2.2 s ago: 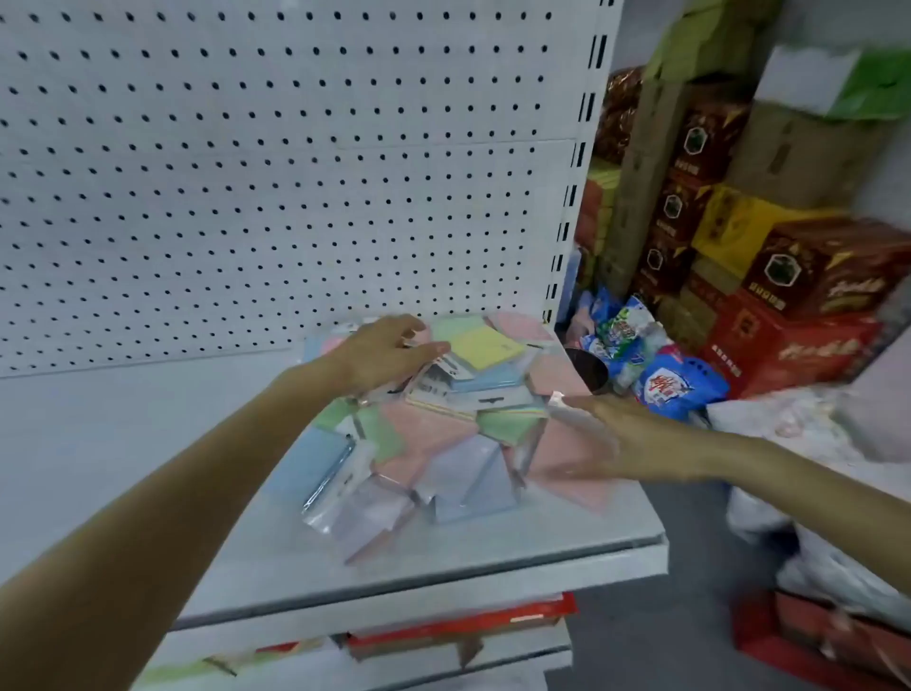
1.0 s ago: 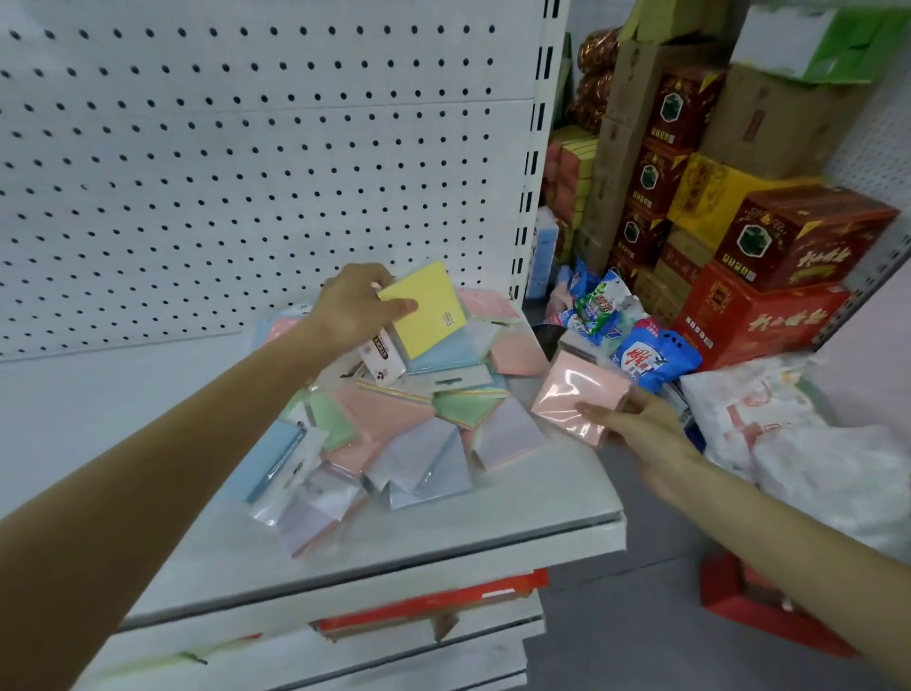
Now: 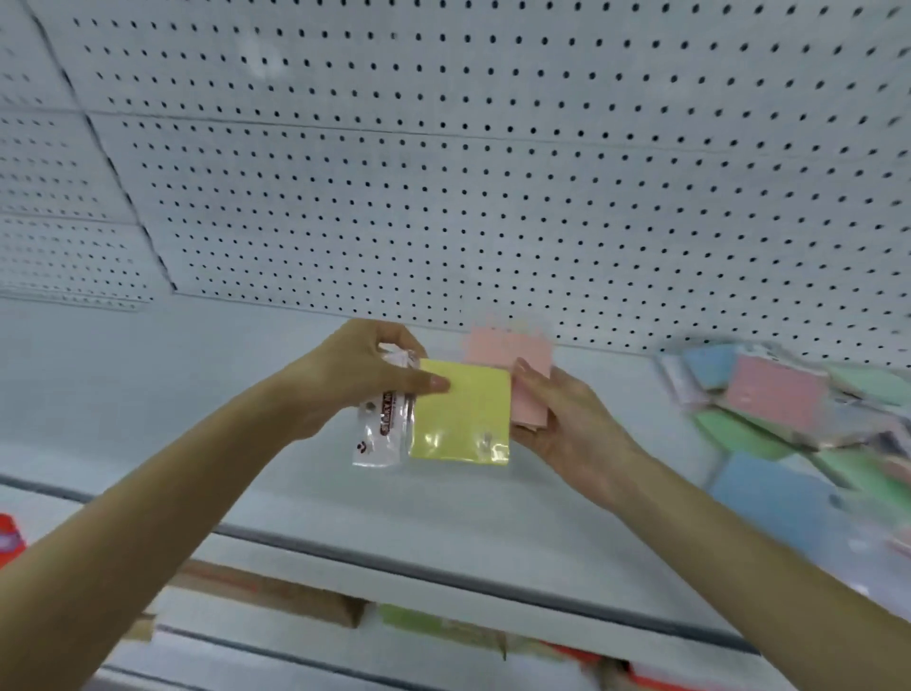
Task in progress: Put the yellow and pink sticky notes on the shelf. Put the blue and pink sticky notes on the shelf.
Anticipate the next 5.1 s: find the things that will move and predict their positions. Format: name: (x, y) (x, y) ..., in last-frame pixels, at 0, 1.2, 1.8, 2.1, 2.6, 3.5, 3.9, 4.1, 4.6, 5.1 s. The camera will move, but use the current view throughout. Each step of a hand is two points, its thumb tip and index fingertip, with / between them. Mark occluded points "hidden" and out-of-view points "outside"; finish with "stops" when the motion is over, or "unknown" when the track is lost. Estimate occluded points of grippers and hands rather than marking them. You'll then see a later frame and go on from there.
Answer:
yellow sticky note pack: (458, 412) (93, 310) (170, 289) (196, 283) stops
pink sticky note pack: (512, 359) (190, 324) (223, 307) (238, 307) (238, 303) (268, 284) stops
left hand: (451, 389)/(427, 370) (90, 326)/(99, 328) (161, 303)/(163, 297) (185, 295)/(188, 282) (188, 295)/(179, 278) (189, 295)/(177, 279) (193, 294)/(180, 280) (195, 293)/(183, 280) (167, 288)/(158, 262) (239, 301)/(262, 269)
right hand: (513, 367)/(492, 361) (188, 328)/(208, 317) (232, 317)/(239, 302) (241, 313)/(260, 309) (244, 309)/(260, 306) (286, 287)/(295, 287) (287, 289)/(294, 288) (284, 289)/(296, 287) (282, 295)/(321, 281) (415, 344)/(442, 290)

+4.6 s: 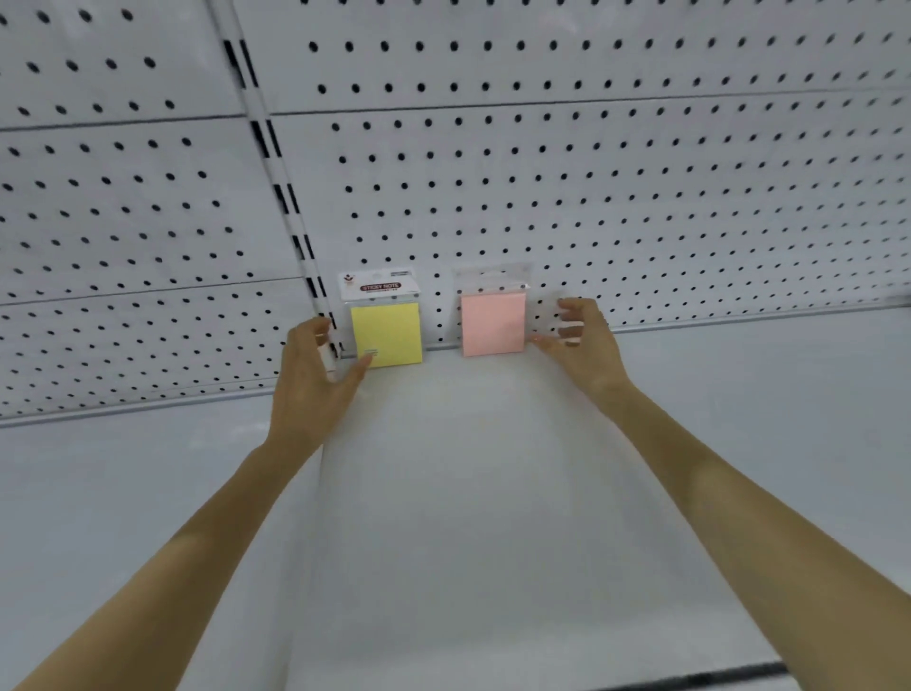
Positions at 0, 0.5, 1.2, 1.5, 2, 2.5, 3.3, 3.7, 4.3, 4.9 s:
blue sticky note pack: hidden outside outside outside outside outside outside (901, 502) (512, 501) (416, 419)
pink sticky note pack: hidden hidden outside outside outside outside outside outside (596, 405) (509, 337)
left hand: (370, 358)/(331, 324) (667, 371)/(617, 314) outside outside outside outside outside (896, 520)/(878, 518) (507, 520)/(478, 522) (413, 427)/(387, 432)
right hand: (530, 332)/(560, 303) (875, 369)/(856, 293) outside outside outside outside outside outside (610, 417)/(616, 397) (522, 351)/(539, 340)

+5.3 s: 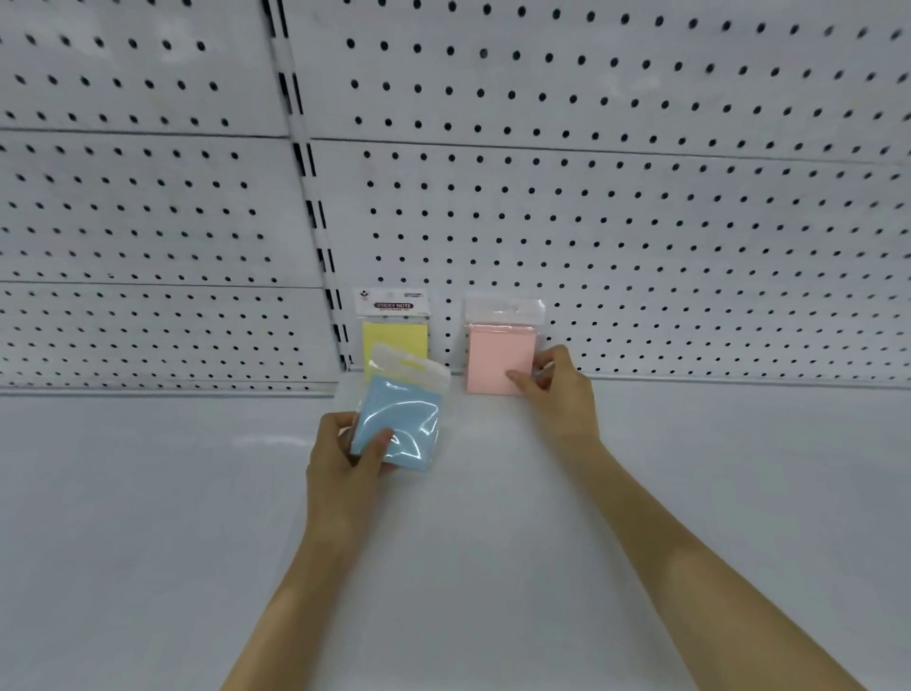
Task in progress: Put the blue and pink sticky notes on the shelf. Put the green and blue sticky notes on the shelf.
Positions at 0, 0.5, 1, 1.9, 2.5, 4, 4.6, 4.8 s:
blue sticky note pack: (397, 422) (420, 408) (551, 399) (598, 359) (603, 360) hidden hidden hidden
left hand: (388, 433)/(370, 423) (404, 421)/(390, 414) (530, 404)/(518, 395) (524, 384)/(520, 359) (517, 381)/(514, 360) outside outside outside
right hand: (512, 373)/(536, 370) (553, 360)/(555, 367) (566, 415)/(568, 405) (612, 363)/(622, 357) (616, 359)/(635, 353) outside outside outside

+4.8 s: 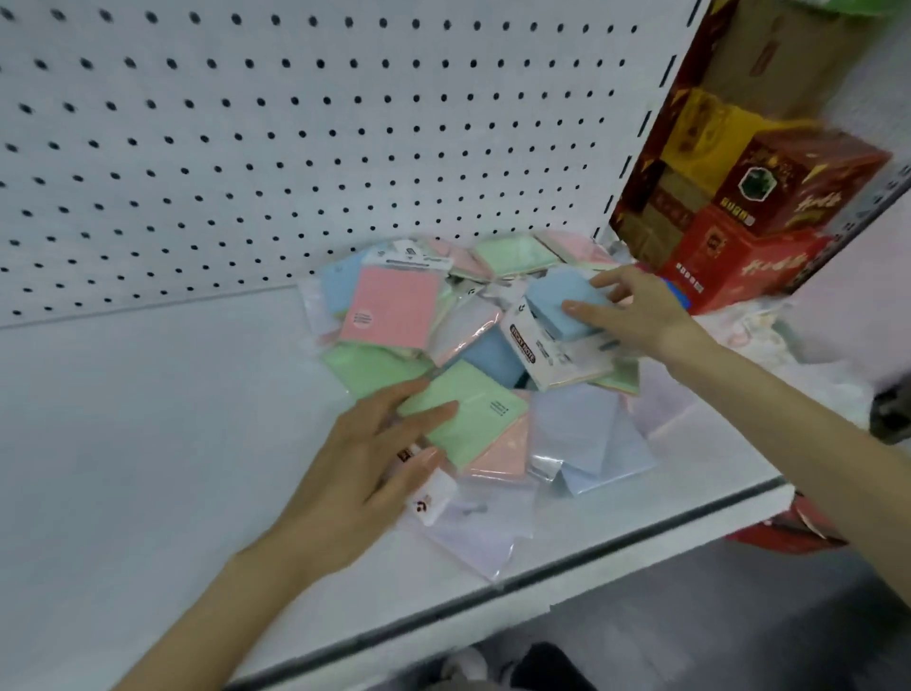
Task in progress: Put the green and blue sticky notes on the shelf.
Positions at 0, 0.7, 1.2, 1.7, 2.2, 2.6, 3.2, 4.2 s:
green sticky note pack: (463, 412) (450, 404) (327, 533) outside outside outside outside outside
blue sticky note pack: (568, 301) (630, 287) (495, 364) outside outside outside outside outside
left hand: (434, 444)/(457, 401) (398, 403)/(384, 419) (300, 565)/(323, 527) outside outside outside outside outside
right hand: (564, 297)/(589, 284) (639, 281)/(623, 270) (506, 379)/(487, 288) outside/(31, 499) outside outside outside outside

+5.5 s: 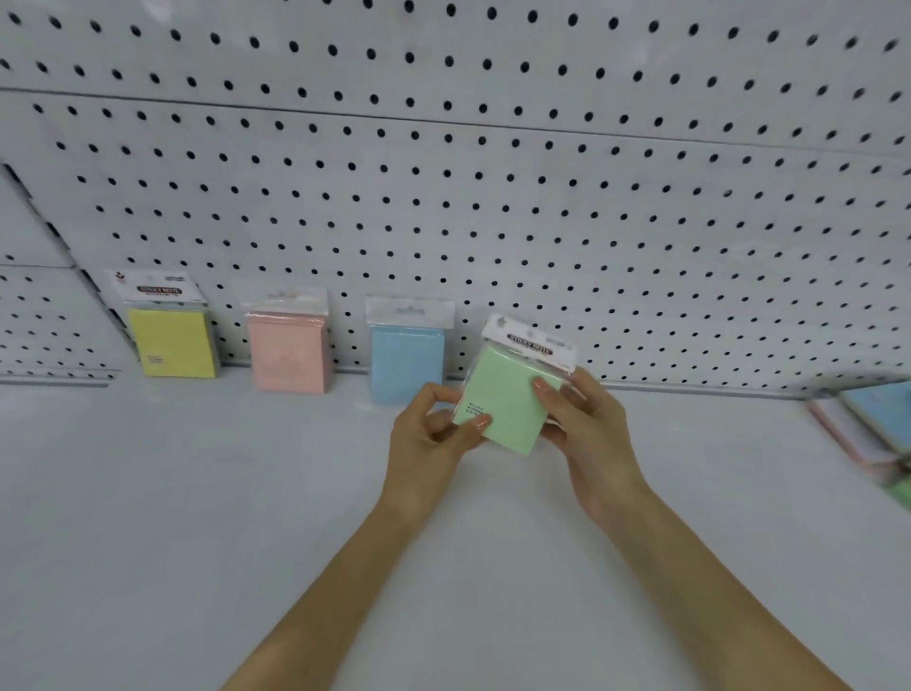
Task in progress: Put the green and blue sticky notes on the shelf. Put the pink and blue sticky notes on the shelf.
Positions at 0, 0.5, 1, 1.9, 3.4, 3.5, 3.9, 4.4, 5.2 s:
green sticky note pack: (508, 396) (517, 385) (509, 366) (517, 360) (509, 353) stops
left hand: (483, 417)/(468, 408) (404, 391)/(412, 377) (397, 393)/(405, 368) (415, 416)/(401, 377) outside outside outside outside outside
right hand: (534, 384)/(531, 368) (527, 390)/(548, 341) (517, 365)/(546, 348) (531, 371)/(551, 367) outside outside outside outside outside

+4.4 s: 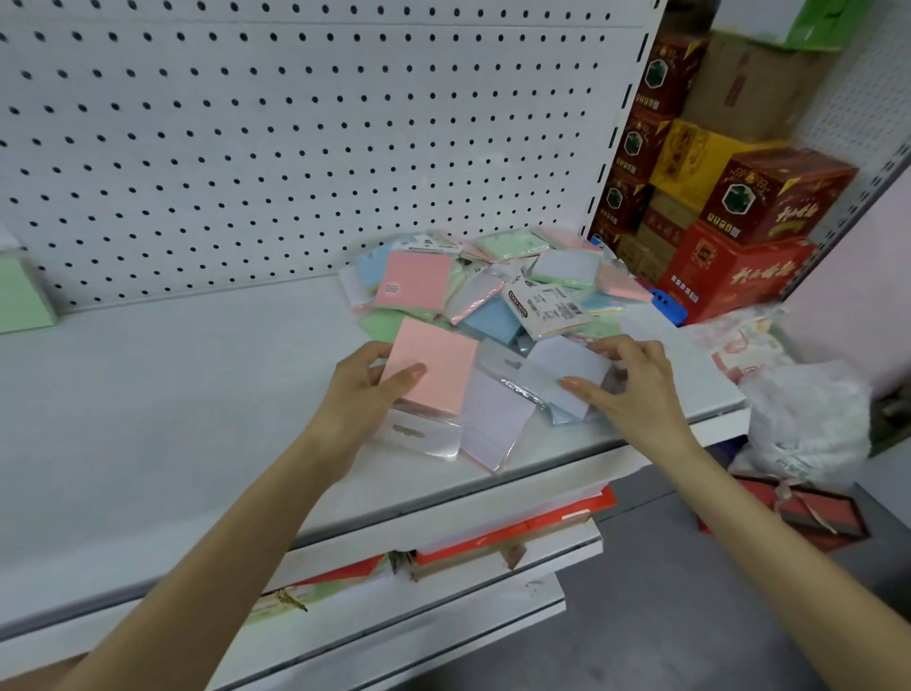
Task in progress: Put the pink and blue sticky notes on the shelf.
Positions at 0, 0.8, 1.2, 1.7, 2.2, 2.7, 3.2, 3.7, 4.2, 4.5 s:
pink sticky note pack: (428, 366) (459, 393) (392, 375) outside outside outside outside outside outside outside
blue sticky note pack with pale back: (564, 375) (635, 383) (560, 360) (194, 341) outside outside outside outside outside outside
left hand: (418, 369)/(414, 361) (445, 385)/(433, 356) (383, 389)/(380, 351) outside outside outside outside outside outside outside
right hand: (561, 381)/(590, 346) (651, 372)/(660, 355) (580, 355)/(583, 313) (205, 346)/(219, 305) outside outside outside (1, 319)/(21, 302) outside outside

